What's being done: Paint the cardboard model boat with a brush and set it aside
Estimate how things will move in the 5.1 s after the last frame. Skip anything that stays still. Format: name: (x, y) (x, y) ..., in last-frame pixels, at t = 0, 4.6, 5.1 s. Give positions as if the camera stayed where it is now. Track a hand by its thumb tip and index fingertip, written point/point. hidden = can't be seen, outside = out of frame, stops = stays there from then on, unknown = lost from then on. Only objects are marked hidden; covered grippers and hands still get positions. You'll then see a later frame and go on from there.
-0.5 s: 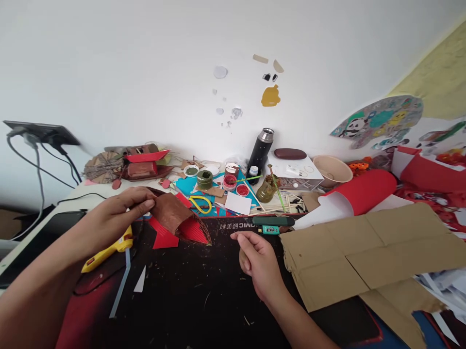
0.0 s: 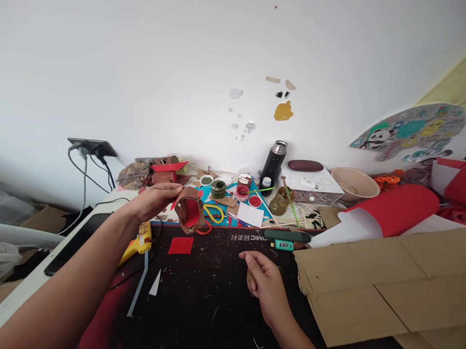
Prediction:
brown and red cardboard model boat: (189, 210) (167, 196) (174, 196)
left hand: (187, 189)/(184, 191) (153, 190)/(148, 186) (152, 195)/(147, 190)

